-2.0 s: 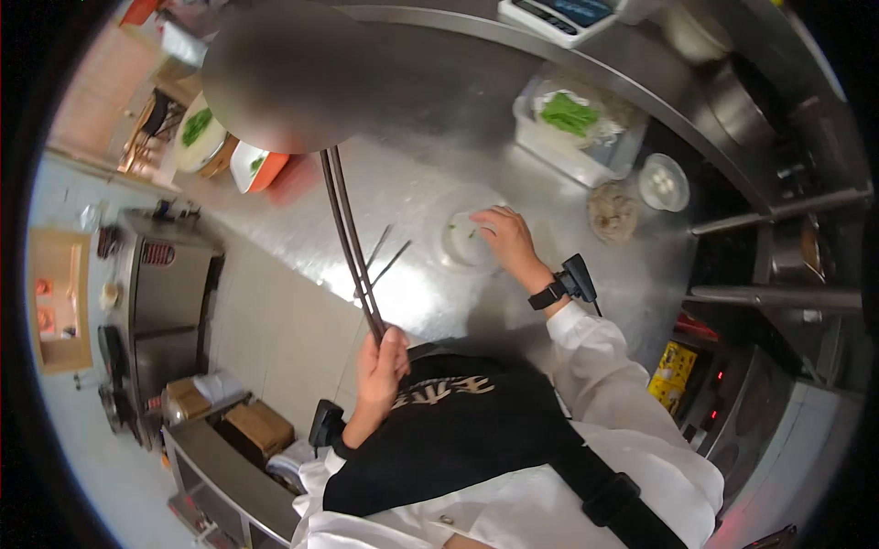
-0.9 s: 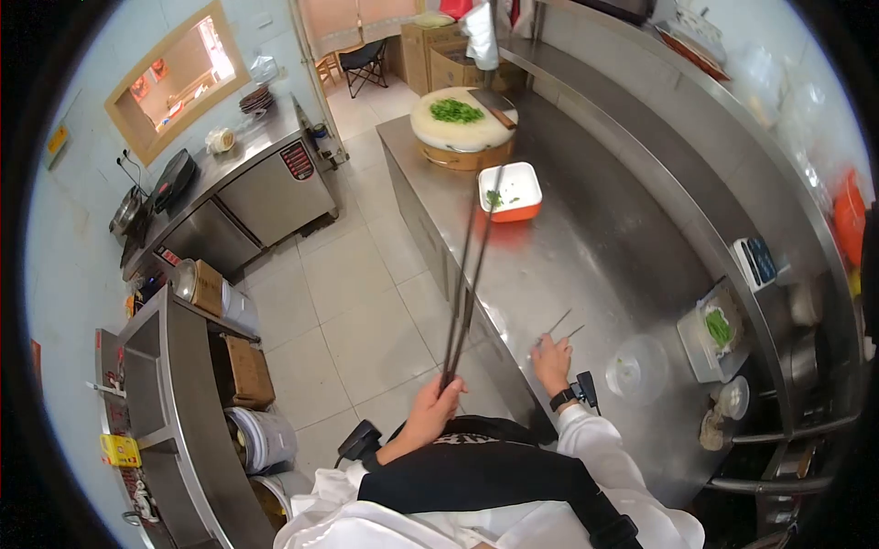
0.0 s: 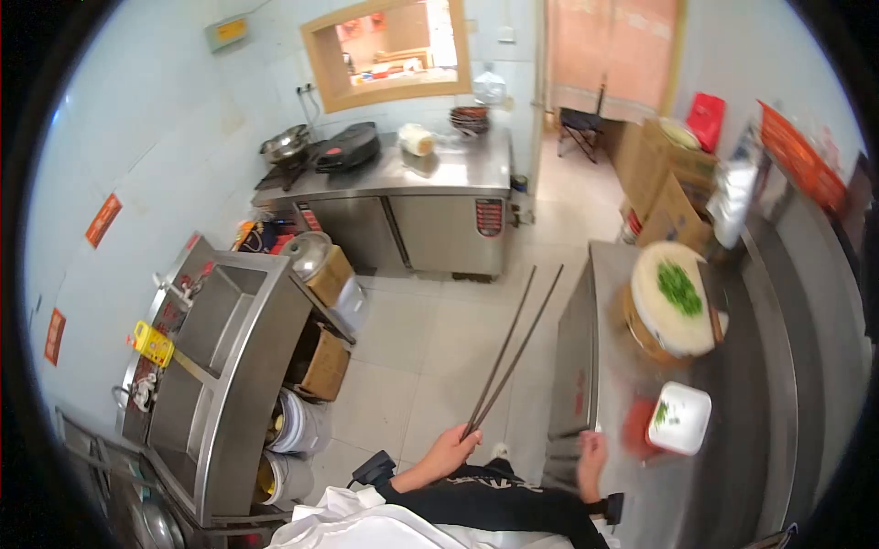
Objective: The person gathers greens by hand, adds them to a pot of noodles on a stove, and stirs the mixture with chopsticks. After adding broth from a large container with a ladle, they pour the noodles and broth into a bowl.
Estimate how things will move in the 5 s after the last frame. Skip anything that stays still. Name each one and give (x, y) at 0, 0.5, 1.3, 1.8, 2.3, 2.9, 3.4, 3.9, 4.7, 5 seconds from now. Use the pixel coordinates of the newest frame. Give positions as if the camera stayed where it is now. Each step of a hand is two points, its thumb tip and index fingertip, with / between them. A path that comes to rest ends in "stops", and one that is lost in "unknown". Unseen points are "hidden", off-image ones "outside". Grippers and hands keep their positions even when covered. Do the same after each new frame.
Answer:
long dark chopsticks: (511, 357) (440, 277) (293, 233) (225, 210) (246, 195) (270, 179) (241, 271) (271, 408) outside outside
plastic bag of flat white buns: (416, 140) (416, 140) (416, 140) (416, 140) (394, 122) (363, 98) hidden hidden hidden hidden
left hand: (479, 434)/(479, 444) (437, 346)/(438, 357) (307, 260)/(311, 263) (260, 216)/(263, 220) unknown
right hand: (586, 439)/(585, 436) (449, 342)/(449, 339) (306, 238)/(302, 232) (398, 152)/(408, 157) unknown

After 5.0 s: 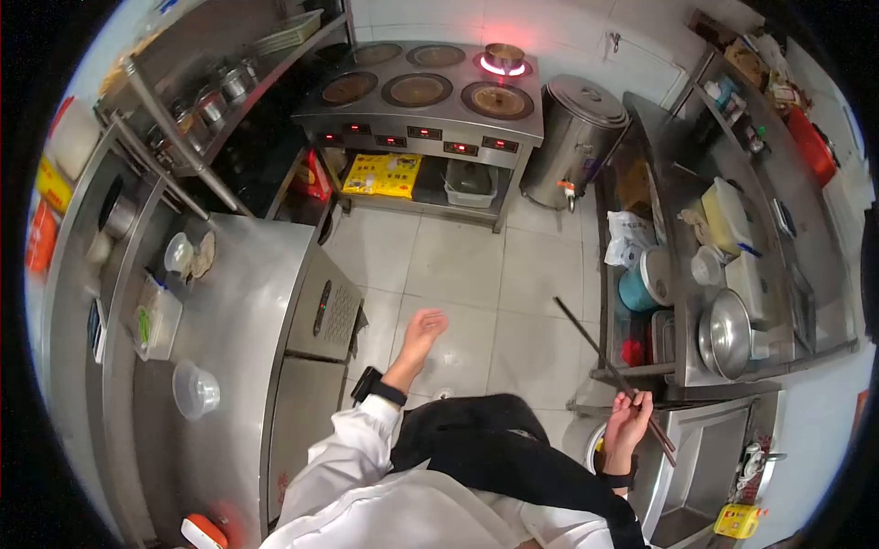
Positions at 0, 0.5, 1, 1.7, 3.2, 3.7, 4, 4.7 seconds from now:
long dark chopsticks: (618, 377) (631, 234) (620, 139) (580, 82) (527, 40) (538, 36) (551, 29) (540, 38)
left hand: (439, 318)/(441, 321) (496, 205)/(489, 205) (470, 141)/(472, 149) (472, 141)/(478, 144) (516, 62)/(505, 71) (522, 65)/(506, 71) stops
right hand: (651, 397)/(640, 403) (663, 236)/(656, 243) (651, 145)/(648, 150) (609, 81)/(609, 84) (528, 36)/(524, 39) (537, 32)/(535, 35) (545, 26)/(542, 30) (537, 36)/(535, 39)

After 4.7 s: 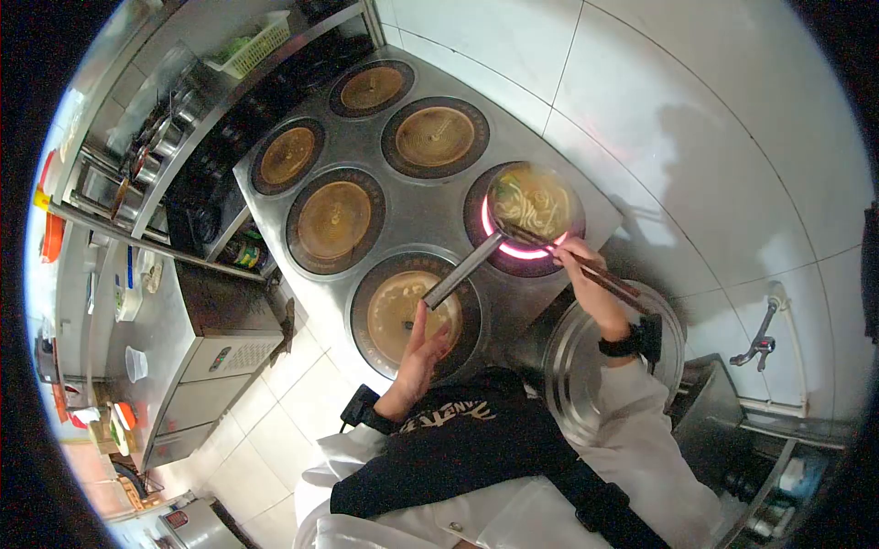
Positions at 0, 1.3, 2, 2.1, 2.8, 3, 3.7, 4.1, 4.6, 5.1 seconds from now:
long dark chopsticks: (574, 261) (626, 232) (621, 213) (603, 209) (585, 242) (633, 238) (588, 240) (614, 244) (605, 255) (621, 251)
left hand: (442, 342)/(421, 304) (442, 344)/(422, 306) (442, 340)/(422, 306) (441, 341)/(420, 304) (442, 344)/(420, 305) (443, 344)/(422, 305) (442, 346)/(422, 307) (442, 343)/(421, 307) (442, 343)/(422, 306) (363, 373)/(385, 374)
right hand: (568, 252)/(563, 253) (612, 216)/(605, 223) (607, 197)/(598, 202) (596, 196)/(587, 199) (567, 234)/(566, 235) (617, 219)/(608, 225) (582, 225)/(572, 231) (611, 227)/(602, 230) (597, 236)/(586, 241) (646, 242)/(635, 238)

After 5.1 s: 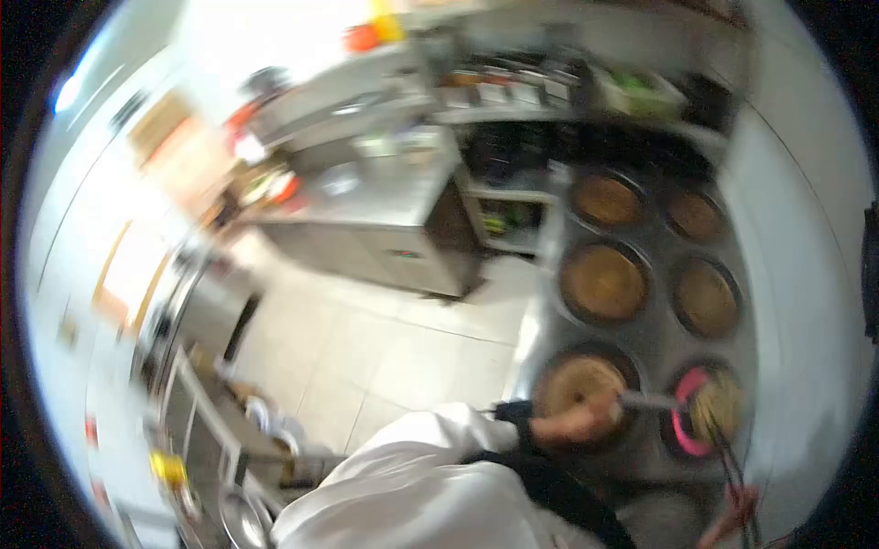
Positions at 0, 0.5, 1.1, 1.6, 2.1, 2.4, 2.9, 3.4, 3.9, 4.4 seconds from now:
long dark chopsticks: (733, 480) (724, 449) (640, 529) (647, 536) outside outside (699, 521) (706, 519) (695, 526) (678, 417)
long-handled steel saucepan: (714, 408) (700, 405) (719, 407) (721, 412) (727, 407) (723, 402) (723, 401) (724, 400) (715, 398) (624, 382)
noodles with greens: (714, 408) (714, 408) (714, 408) (714, 408) (715, 406) (711, 402) (711, 400) (712, 400) (708, 401) (639, 384)
left hand: (577, 402)/(601, 418) (562, 388)/(574, 380) (621, 390)/(632, 383) (624, 416)/(643, 402) (651, 439)/(649, 440) (656, 443)/(655, 448) (660, 444)/(655, 446) (662, 447)/(661, 450) (648, 452)/(645, 454) (543, 438)/(533, 437)
right hand: (750, 487)/(746, 480) (729, 443)/(725, 435) (649, 526)/(647, 520) outside/(643, 540) outside outside outside/(692, 546) outside/(702, 540) outside/(696, 540) (682, 499)/(684, 484)

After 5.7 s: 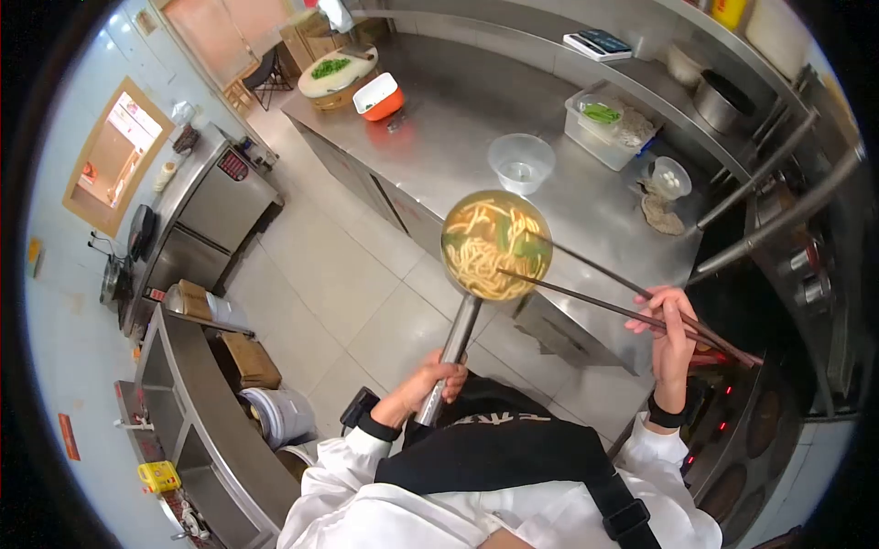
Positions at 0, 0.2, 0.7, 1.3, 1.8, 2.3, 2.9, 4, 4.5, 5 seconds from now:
long dark chopsticks: (639, 305) (577, 222) (565, 146) (566, 135) (576, 142) (585, 146) (580, 138) (552, 118) (565, 132) (577, 143)
long-handled steel saucepan: (496, 246) (476, 179) (483, 108) (485, 103) (492, 103) (511, 107) (523, 109) (500, 94) (500, 95) (450, 105)
noodles with greens: (493, 251) (479, 190) (491, 125) (496, 122) (507, 128) (521, 149) (514, 157) (514, 157) (513, 143) (521, 152)
left hand: (463, 372)/(464, 365) (437, 284)/(436, 280) (433, 173)/(435, 172) (443, 162)/(446, 161) (449, 164)/(452, 160) (456, 167)/(453, 161) (448, 157)/(447, 142) (436, 153)/(444, 147) (439, 153)/(441, 146) (413, 157)/(420, 159)
right hand: (671, 301)/(649, 306) (594, 208)/(580, 217) (581, 136)/(565, 143) (588, 129)/(573, 135) (598, 137)/(583, 141) (607, 142)/(591, 146) (595, 124)/(581, 137) (567, 106)/(557, 120) (576, 121)/(567, 133) (582, 132)/(574, 146)

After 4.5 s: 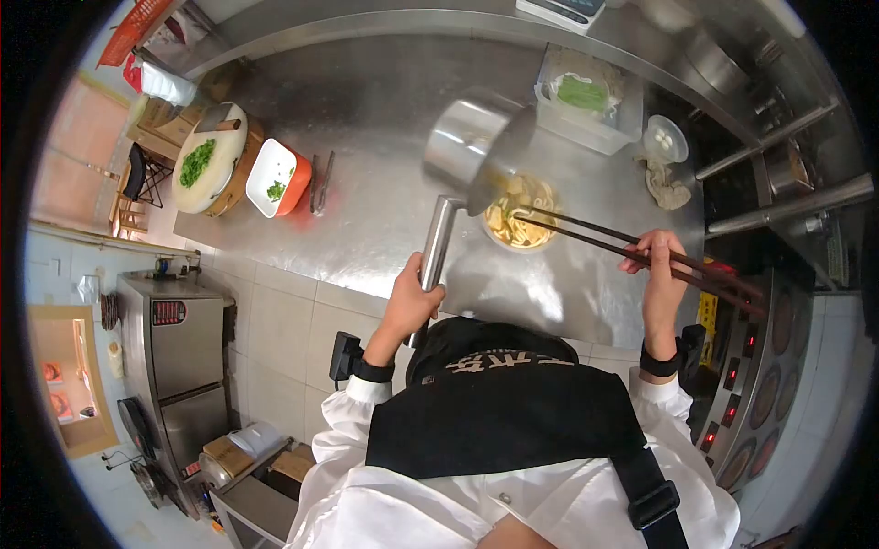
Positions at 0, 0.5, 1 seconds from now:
long dark chopsticks: (643, 250) (650, 248) (694, 248)
long-handled steel saucepan: (479, 148) (398, 179) (399, 173)
left hand: (440, 288)/(433, 271) (397, 292)/(404, 284) (398, 266)/(404, 263)
right hand: (660, 234)/(642, 247) (656, 233)/(641, 247) (706, 243)/(691, 249)

